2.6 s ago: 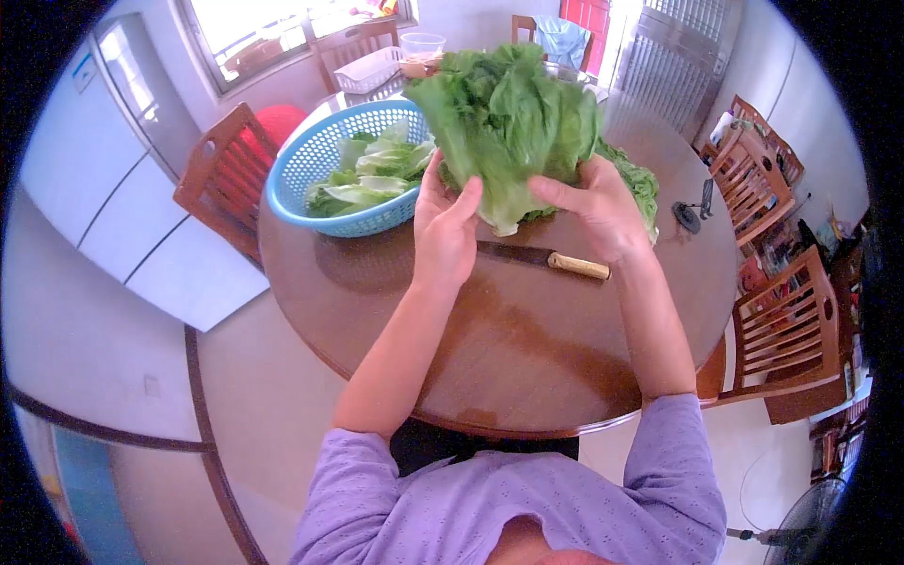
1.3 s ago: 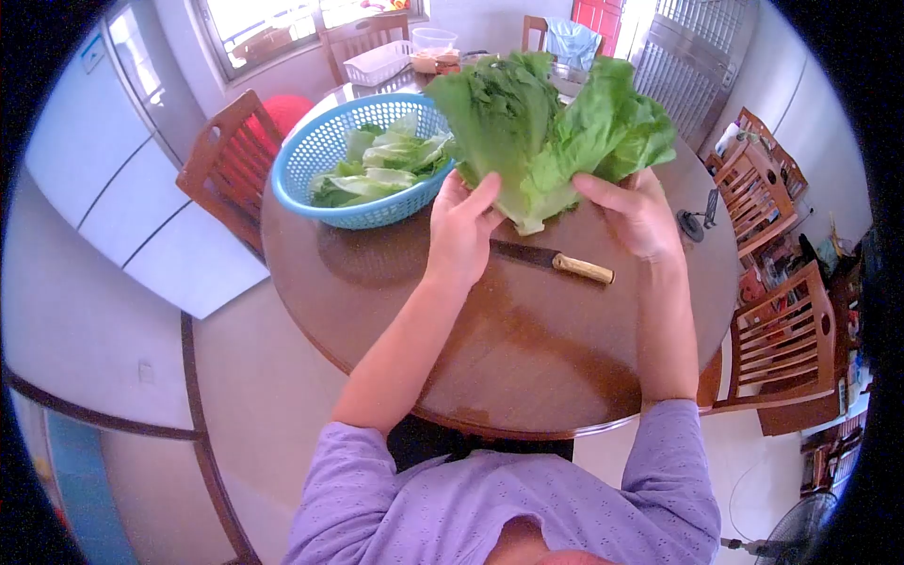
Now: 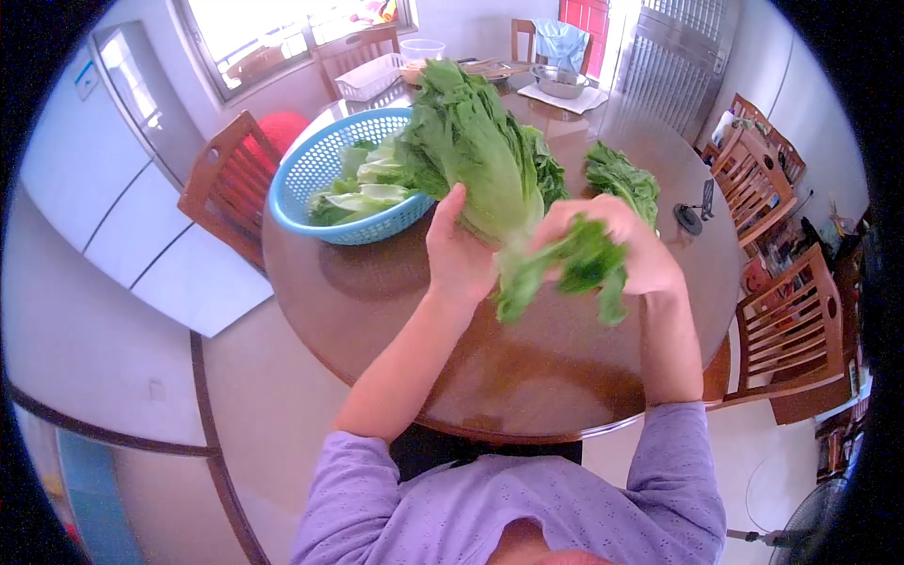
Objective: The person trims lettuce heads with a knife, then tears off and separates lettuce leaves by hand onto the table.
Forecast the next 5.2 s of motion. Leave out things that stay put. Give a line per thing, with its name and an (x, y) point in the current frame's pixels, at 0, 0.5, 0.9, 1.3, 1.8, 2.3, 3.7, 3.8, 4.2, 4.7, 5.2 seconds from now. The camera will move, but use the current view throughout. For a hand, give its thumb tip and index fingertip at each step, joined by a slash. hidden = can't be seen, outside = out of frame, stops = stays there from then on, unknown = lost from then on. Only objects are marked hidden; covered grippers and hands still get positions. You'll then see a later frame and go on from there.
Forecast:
romaine lettuce head: (473, 153) (475, 155) (465, 157) (491, 165) (460, 152) (456, 152) (452, 155) (448, 156) (454, 152) (409, 146) (390, 139)
broad green lettuce leaf: (568, 263) (626, 165) (691, 192) stops
pale-ribbed lettuce leaf: hidden hidden hidden (536, 178) (556, 160) (561, 149) (561, 158) (551, 166) (568, 167) (585, 225) (595, 206)
lettuce stem stub: hidden (487, 259) (453, 265) (458, 273) (465, 251) (461, 244) (458, 251) (456, 254) (466, 254) (455, 224) (452, 241)
left hand: (461, 188)/(496, 168) (419, 180)/(472, 149) (406, 185)/(466, 157) (422, 185)/(488, 161) (409, 180)/(465, 157) (409, 177)/(465, 154) (409, 180)/(470, 156) (411, 179)/(471, 155) (406, 178)/(456, 148) (374, 180)/(425, 149) (354, 183)/(406, 128)
right hand: (549, 274)/(541, 247) (628, 165)/(635, 154) (638, 186)/(649, 160) (566, 154)/(550, 139) (602, 138)/(587, 129) (624, 122)/(592, 106) (632, 125)/(587, 106) (591, 146)/(560, 125) (565, 192)/(541, 157) (590, 240)/(588, 239) (606, 213)/(617, 200)

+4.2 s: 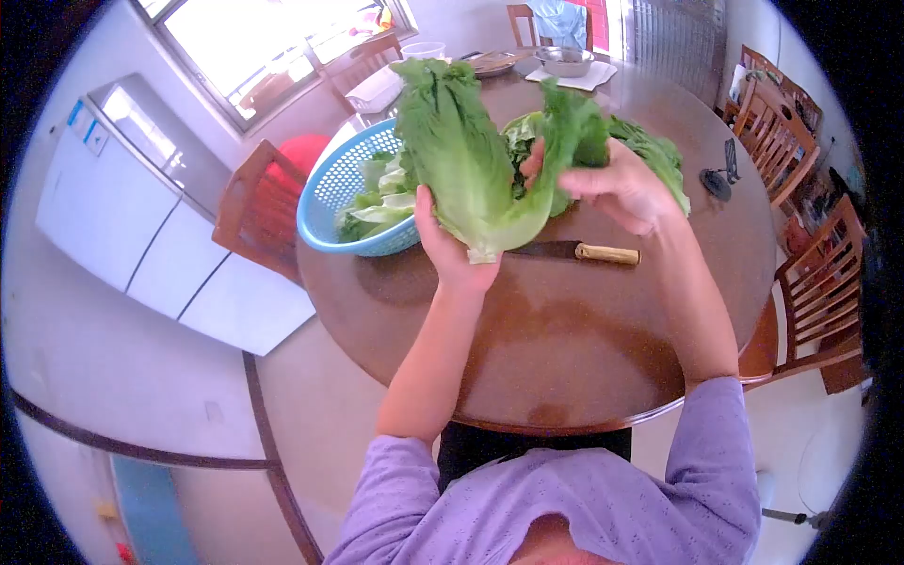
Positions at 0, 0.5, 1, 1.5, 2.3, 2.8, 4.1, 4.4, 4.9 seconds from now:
romaine lettuce head: (455, 155) (411, 156) (382, 158) (395, 156) (445, 166) (452, 164) (481, 149) stops
pale-ribbed lettuce leaf: (562, 153) (587, 212) (596, 190) (647, 120) (660, 159) stops
lettuce stem stub: (483, 254) (469, 226) (458, 246) (422, 277) (443, 286) (460, 280) (532, 248) (515, 243) (521, 242)
left hand: (411, 189)/(457, 150) (382, 196)/(428, 157) (355, 205)/(397, 144) (390, 194)/(456, 161) (427, 198)/(504, 191) (450, 193)/(500, 172) (478, 192)/(497, 162) (513, 202)/(481, 156) (523, 209)/(483, 156)
right hand: (564, 179)/(539, 146) (594, 227)/(593, 225) (607, 195)/(617, 180) (663, 131)/(654, 107) (538, 134)/(527, 96) (518, 174)/(527, 123) (522, 173)/(518, 130) (532, 145)/(530, 107) (522, 149)/(535, 125)

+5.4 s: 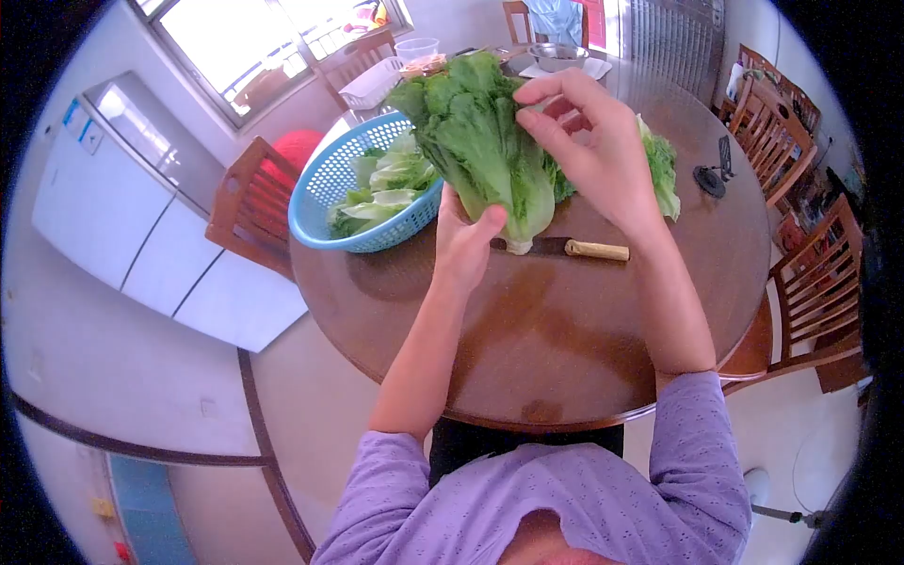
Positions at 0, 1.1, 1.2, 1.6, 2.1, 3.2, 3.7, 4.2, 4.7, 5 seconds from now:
romaine lettuce head: (483, 148) (456, 141) (455, 141) (455, 143) (496, 160) (498, 158) (505, 151) (503, 150) (520, 160) (521, 160)
small torn lettuce scraps: hidden hidden hidden hidden hidden (609, 94) (628, 91) (646, 87) hidden hidden
lettuce stem stub: (518, 246) hidden hidden (506, 238) (500, 263) hidden hidden hidden hidden hidden
left hand: (505, 205)/(477, 156) (507, 195)/(450, 151) (506, 195)/(450, 153) (503, 204)/(450, 156) (519, 201)/(479, 165) (526, 206)/(469, 167) (532, 210)/(462, 161) (531, 216)/(468, 163) (541, 231)/(483, 167) (543, 232)/(488, 165)
right hand: (528, 119)/(526, 98) (525, 242)/(508, 227) (528, 244)/(508, 229) (531, 213)/(494, 187) (550, 140)/(539, 102) (631, 65)/(620, 53) (543, 131)/(550, 120) (657, 59)/(641, 48) (587, 123)/(573, 101) (574, 138)/(575, 113)

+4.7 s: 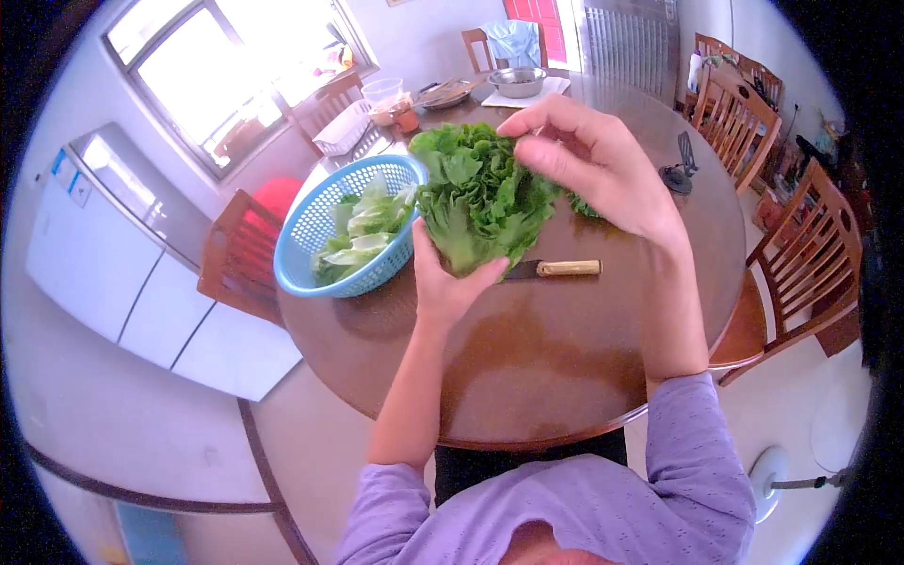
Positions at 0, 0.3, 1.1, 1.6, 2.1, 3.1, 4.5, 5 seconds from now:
romaine lettuce head: (477, 195) (478, 196) (481, 203) (453, 195) (445, 222) (428, 252) hidden (382, 203)
left hand: (504, 259)/(444, 206) (505, 260)/(448, 204) (500, 267)/(434, 213) (487, 264)/(433, 210) (388, 273)/(410, 216) (376, 244)/(408, 202) (369, 231)/(412, 192) (357, 241)/(390, 199)
right hand: (524, 155)/(511, 136) (516, 170)/(514, 146) (601, 87)/(601, 75) (615, 155)/(618, 154) (580, 124)/(590, 120) (481, 214)/(484, 200) (291, 138)/(285, 129) (332, 109)/(341, 100)

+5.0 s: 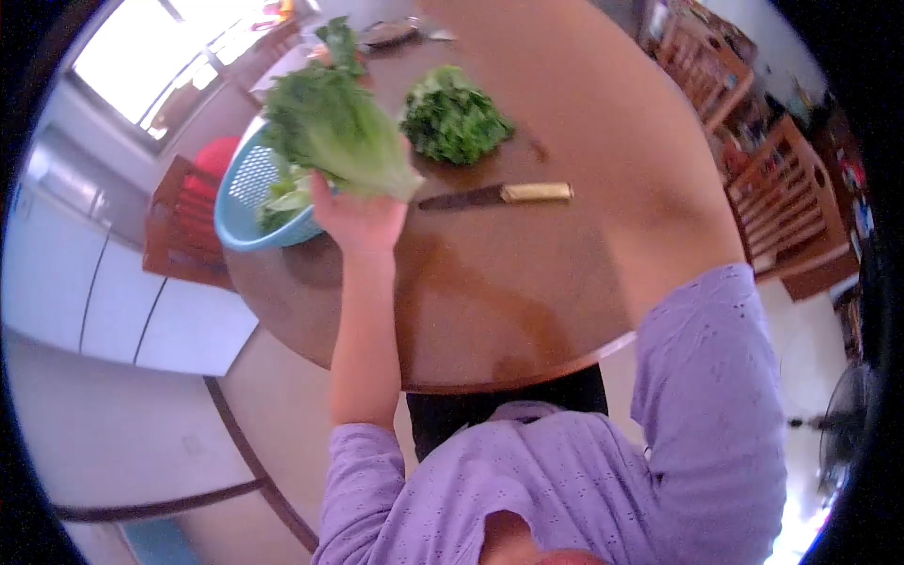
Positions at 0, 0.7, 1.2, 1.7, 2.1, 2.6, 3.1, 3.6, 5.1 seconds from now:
romaine lettuce head: (336, 127) (328, 138) (307, 151) (304, 153) (303, 162) (282, 178) (299, 169) (318, 141) (476, 129)
ruffled light green lettuce leaf: hidden (351, 96) (447, 83) (449, 38) (282, 2) outside hidden hidden hidden
lettuce stem stub: (408, 184) (427, 194) (414, 181) (396, 202) (390, 234) (368, 259) (382, 245) (410, 199) (553, 156)
left hand: (308, 172)/(345, 122) (302, 179)/(335, 121) (286, 182)/(319, 116) (282, 197)/(341, 116) (274, 200)/(354, 113) (257, 230)/(331, 120) (269, 207)/(342, 116) (296, 175)/(349, 109) (444, 157)/(500, 81)
right hand: (280, 12)/(290, 6) (407, 128)/(403, 129) (447, 102)/(438, 107) (469, 53)/(441, 50) (302, 7)/(280, 16) (354, 16)/(322, 13) (337, 75)/(323, 56) (446, 214)/(421, 155) (555, 144)/(541, 134)

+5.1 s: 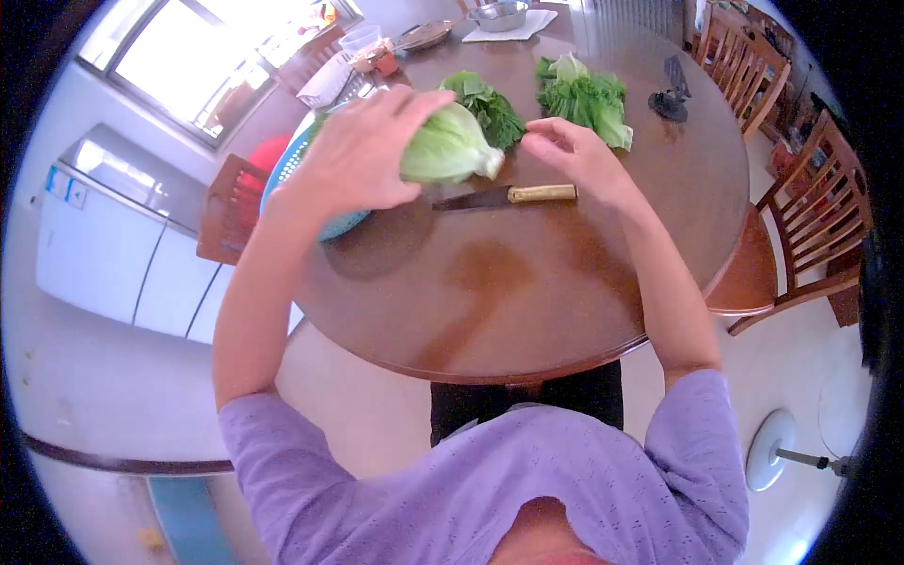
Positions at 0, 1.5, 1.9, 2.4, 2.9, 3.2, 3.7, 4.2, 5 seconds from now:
romaine lettuce head: (431, 144) (424, 232) (423, 233) (422, 234) (422, 234) (416, 228) (366, 202) (334, 157) (349, 179)
wooden-handled knife: (507, 195) (533, 236) (523, 231) (493, 212) (478, 203) (504, 219) (533, 240) (519, 233) (519, 233)
lettuce stem stub: (490, 162) (485, 191) (480, 189) (475, 186) (476, 186) (478, 188) (471, 194) (471, 194) hidden
left hand: (408, 170)/(447, 98) (459, 227)/(429, 190) unknown
right hand: (524, 147)/(524, 137) (542, 245)/(553, 253) (530, 240)/(544, 247) (497, 223)/(513, 227) (493, 235)/(495, 230) (509, 233)/(525, 230) (542, 254)/(559, 245) (524, 196)/(505, 174) (516, 132)/(500, 101)

